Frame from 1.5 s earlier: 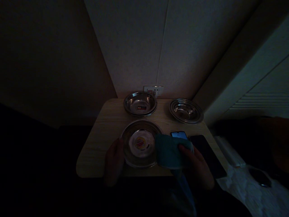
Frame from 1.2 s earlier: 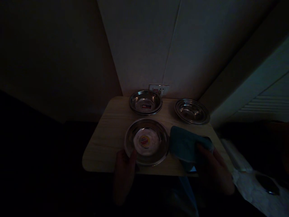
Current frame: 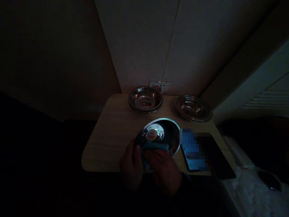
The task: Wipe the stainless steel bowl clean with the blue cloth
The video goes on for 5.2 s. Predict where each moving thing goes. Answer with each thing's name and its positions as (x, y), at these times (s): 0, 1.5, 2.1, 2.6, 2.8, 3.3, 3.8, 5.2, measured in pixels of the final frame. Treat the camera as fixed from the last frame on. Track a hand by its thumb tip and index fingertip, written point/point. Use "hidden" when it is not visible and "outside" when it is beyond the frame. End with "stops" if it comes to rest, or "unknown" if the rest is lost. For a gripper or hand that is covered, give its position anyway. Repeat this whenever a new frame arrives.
blue cloth: (154, 151) (155, 149) (163, 147) (162, 148) (166, 148) (165, 146) (163, 149) (171, 153)
left hand: (136, 146)/(135, 140) (137, 142)/(136, 138) (137, 142)/(136, 137) (134, 142)/(135, 138) (134, 142)/(134, 138) (133, 143)/(133, 139) (133, 142)/(133, 138) (135, 148)/(133, 149)
right hand: (149, 165)/(141, 155) (152, 160)/(144, 155) (155, 156)/(154, 157) (155, 159)/(151, 156) (157, 156)/(154, 156) (157, 154)/(155, 153) (157, 162)/(150, 156) (172, 167)/(162, 151)

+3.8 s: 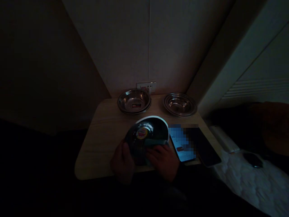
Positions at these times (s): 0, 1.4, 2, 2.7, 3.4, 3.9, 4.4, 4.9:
stainless steel bowl with round yellow sticker: (146, 139) (146, 137) (148, 138) (145, 140) (145, 135) (140, 133) (142, 134) (148, 136)
blue cloth: (155, 147) (161, 149) (151, 155) (152, 152) (147, 152) (145, 148) (164, 141) (159, 147)
left hand: (124, 144)/(125, 140) (126, 150)/(125, 151) (127, 149)/(129, 157) (123, 151)/(126, 160) (128, 153)/(132, 153) (128, 155)/(131, 154) (129, 147)/(132, 152) (133, 153)/(133, 154)
right hand: (150, 160)/(143, 156) (163, 162)/(152, 149) (146, 169)/(138, 158) (144, 165)/(139, 161) (142, 167)/(135, 159) (138, 164)/(131, 155) (159, 155)/(152, 148) (159, 162)/(148, 151)

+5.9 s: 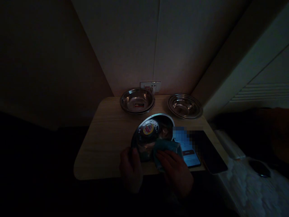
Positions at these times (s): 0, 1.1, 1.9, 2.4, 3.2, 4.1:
blue cloth: (167, 151) (155, 150) (151, 148) (155, 148) (144, 141) (156, 142)
left hand: (133, 150)/(132, 148) (128, 147)/(128, 142) (127, 145)/(129, 143) (127, 144)/(130, 143) (129, 144)/(131, 140) (128, 143)/(131, 141)
right hand: (165, 166)/(155, 155) (148, 161)/(143, 158) (145, 158)/(141, 155) (148, 160)/(142, 157) (140, 151)/(136, 148) (150, 152)/(147, 153)

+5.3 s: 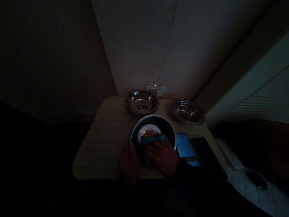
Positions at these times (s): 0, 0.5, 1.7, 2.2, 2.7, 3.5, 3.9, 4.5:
blue cloth: (153, 145) (148, 141) (154, 146) (146, 141) (145, 143) (154, 152) (161, 153) (159, 152)
right hand: (147, 155)/(145, 154) (145, 150)/(140, 148) (156, 160)/(146, 149) (142, 156)/(140, 137) (141, 156)/(137, 142) (151, 166)/(145, 158) stops

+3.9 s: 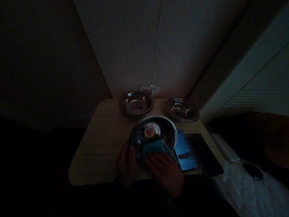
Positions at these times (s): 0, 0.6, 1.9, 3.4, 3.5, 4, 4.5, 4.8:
stainless steel bowl with round yellow sticker: (153, 140) (149, 139) (150, 138) (151, 141) (151, 141) (152, 138) (147, 140) (143, 139)
blue cloth: (157, 153) (154, 152) (149, 150) (159, 151) (160, 151) (154, 153) (148, 136) (138, 138)
left hand: (132, 145)/(134, 141) (127, 144)/(128, 139) (127, 144)/(129, 138) (127, 145)/(129, 142) (127, 145)/(128, 143) (129, 146)/(129, 146) (123, 146)/(123, 140) (123, 149)/(122, 142)
right hand: (150, 167)/(144, 161) (148, 167)/(142, 161) (142, 165)/(137, 160) (151, 165)/(146, 161) (151, 164)/(145, 159) (150, 162)/(141, 155) (150, 147)/(141, 140) (132, 148)/(127, 145)

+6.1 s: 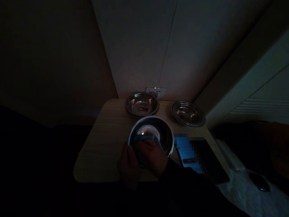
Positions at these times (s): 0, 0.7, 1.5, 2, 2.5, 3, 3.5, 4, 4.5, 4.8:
blue cloth: (146, 143) (149, 144) (155, 146) (155, 144) (140, 145) (154, 150) (168, 146) (167, 149) (161, 157) (156, 162)
left hand: (130, 148)/(130, 142) (131, 148)/(130, 142) (129, 147)/(130, 142) (128, 148)/(128, 142) (128, 148)/(129, 142) (130, 149)/(129, 143) (132, 151)/(130, 143) (132, 152)/(130, 143) (131, 151)/(129, 145) (137, 151)/(135, 144)
right hand: (138, 152)/(135, 150) (139, 153)/(135, 152) (149, 159)/(145, 159) (150, 158)/(148, 160) (139, 149)/(133, 141) (149, 160)/(143, 158) (158, 157)/(156, 158) (161, 161)/(155, 157) (156, 169)/(150, 161) (153, 164)/(146, 160)

